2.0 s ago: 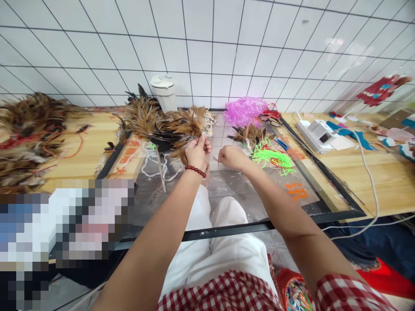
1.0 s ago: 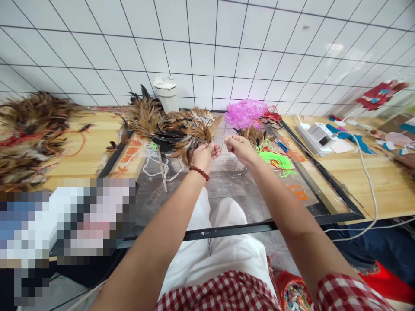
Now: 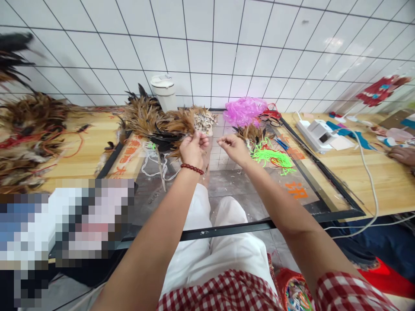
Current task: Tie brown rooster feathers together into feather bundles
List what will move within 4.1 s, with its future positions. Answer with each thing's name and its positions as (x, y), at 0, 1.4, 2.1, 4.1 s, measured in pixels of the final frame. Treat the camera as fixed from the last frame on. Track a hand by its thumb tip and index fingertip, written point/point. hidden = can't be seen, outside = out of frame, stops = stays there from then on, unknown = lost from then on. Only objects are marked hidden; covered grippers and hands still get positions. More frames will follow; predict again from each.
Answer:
small bunch of brown feathers: (188, 128) (211, 139) (199, 130) (198, 131)
left hand: (200, 129)/(200, 135) (219, 146)/(218, 149) (207, 137)/(207, 140) (204, 139)/(206, 140)
right hand: (218, 142)/(216, 142) (225, 146)/(220, 145) (226, 146)/(217, 142) (217, 148)/(213, 149)

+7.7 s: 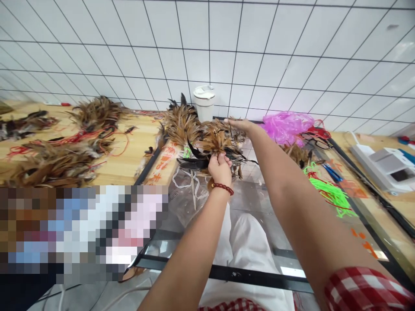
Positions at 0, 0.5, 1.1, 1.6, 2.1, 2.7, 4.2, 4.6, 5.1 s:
small bunch of brown feathers: (219, 143) (222, 143) (225, 144) (218, 142) (214, 141) (215, 139) (280, 178) (269, 181) (258, 175)
large pile of loose brown feathers: hidden (220, 146) (229, 148) (236, 141) (247, 149) (237, 145) (255, 158) stops
left hand: (221, 153)/(225, 154) (225, 153)/(228, 154) (227, 152)/(230, 154) (222, 150)/(226, 155) (220, 149)/(223, 151) (219, 148)/(222, 150) (280, 189)/(274, 191) (275, 186)/(270, 190) (256, 175)/(255, 184)

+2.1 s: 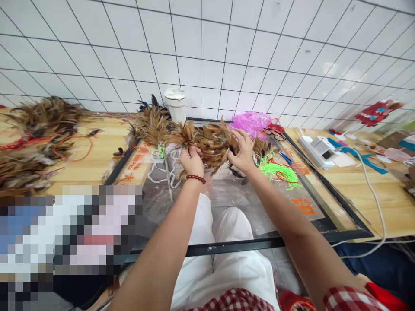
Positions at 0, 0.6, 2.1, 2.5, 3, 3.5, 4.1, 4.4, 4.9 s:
small bunch of brown feathers: (187, 138) (187, 136) (243, 164) (236, 168) (228, 165) (231, 168) (236, 173) (225, 164) (220, 169)
left hand: (193, 145)/(196, 146) (191, 144)/(194, 145) (244, 172)/(241, 176) (241, 171)/(238, 176) (226, 165)/(226, 173) (233, 165)/(230, 174) (237, 161)/(237, 162) (225, 151)/(225, 158) (224, 153)/(224, 159)
right hand: (229, 152)/(232, 130) (217, 155)/(212, 139) (239, 167)/(242, 169) (236, 164)/(242, 167) (241, 156)/(241, 148) (235, 166)/(229, 166) (229, 165)/(233, 173) (244, 166)/(245, 169) (279, 155)/(276, 152)

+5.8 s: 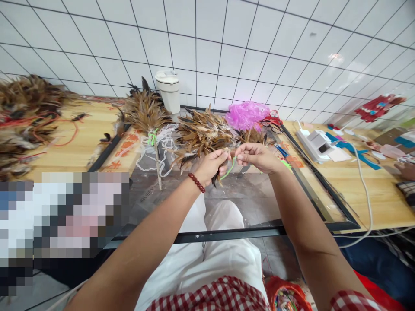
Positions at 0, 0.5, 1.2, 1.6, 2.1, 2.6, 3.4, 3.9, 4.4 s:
small bunch of brown feathers: (218, 168) (217, 168) (218, 169) (218, 164) (216, 162) (224, 171) (226, 168) (215, 161) (219, 164)
short neon green string: (231, 166) (230, 155) (227, 170) (225, 164) (228, 153) (235, 163) (237, 161) (224, 152) (228, 158)
left hand: (231, 152)/(229, 159) (230, 154)/(227, 161) (232, 154)/(228, 161) (228, 151)/(225, 160) (224, 152)/(223, 161) (240, 168)/(233, 176) (238, 166)/(232, 174) (221, 147)/(223, 153) unknown
right hand: (238, 157)/(237, 155) (234, 152)/(235, 150) (227, 151)/(224, 154) (227, 151)/(225, 148) (235, 149)/(233, 153) (232, 152)/(232, 156) (233, 154)/(233, 157) (225, 157)/(229, 162) (106, 213)/(105, 213)

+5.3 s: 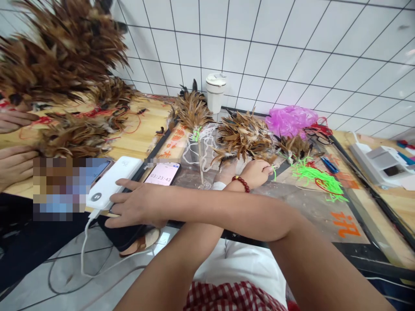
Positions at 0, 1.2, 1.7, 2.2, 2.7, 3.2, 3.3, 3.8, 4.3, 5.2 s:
small bunch of brown feathers: (263, 172) hidden (259, 165) (258, 165) (253, 162) (253, 158) (254, 159) (254, 160) (250, 158) (259, 167)
short neon green string: (274, 172) hidden (269, 159) (267, 158) (261, 153) (261, 153) (261, 153) (261, 153) (266, 149) (275, 160)
smartphone with lit screen: (158, 181) (171, 166) (174, 162) stops
right hand: (154, 213)/(117, 225) (185, 161)/(153, 150) (273, 156)/(280, 139) (260, 162)/(256, 163) (265, 159)/(264, 164) (273, 154)/(269, 150) (266, 157)/(261, 151) (265, 159)/(265, 163) (284, 154)/(283, 159) (284, 156)/(282, 159)

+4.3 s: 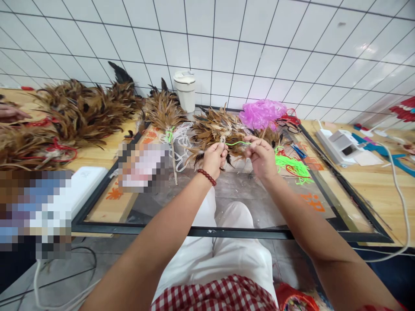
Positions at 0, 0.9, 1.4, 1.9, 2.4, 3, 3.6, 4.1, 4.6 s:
small bunch of brown feathers: (223, 154) (232, 162) (232, 161) (235, 163) (229, 154) (231, 160) (233, 162) (234, 164) (230, 163)
short neon green string: (236, 143) (244, 153) (241, 153) (240, 157) (233, 148) (233, 150) (242, 153) (238, 156) (233, 151)
left hand: (225, 141)/(226, 148) (242, 157)/(238, 165) (244, 150)/(239, 159) (238, 162)/(237, 164) (233, 147)/(233, 157) (241, 151)/(239, 152) (246, 156)/(242, 160) (247, 160)/(243, 167) (243, 156)/(240, 159)
right hand: (251, 146)/(252, 151) (250, 148)/(250, 151) (240, 156)/(242, 158) (239, 158)/(241, 161) (232, 159)/(230, 155) (242, 154)/(241, 154) (245, 151)/(245, 150) (244, 151)/(240, 147) (243, 152)/(244, 157)

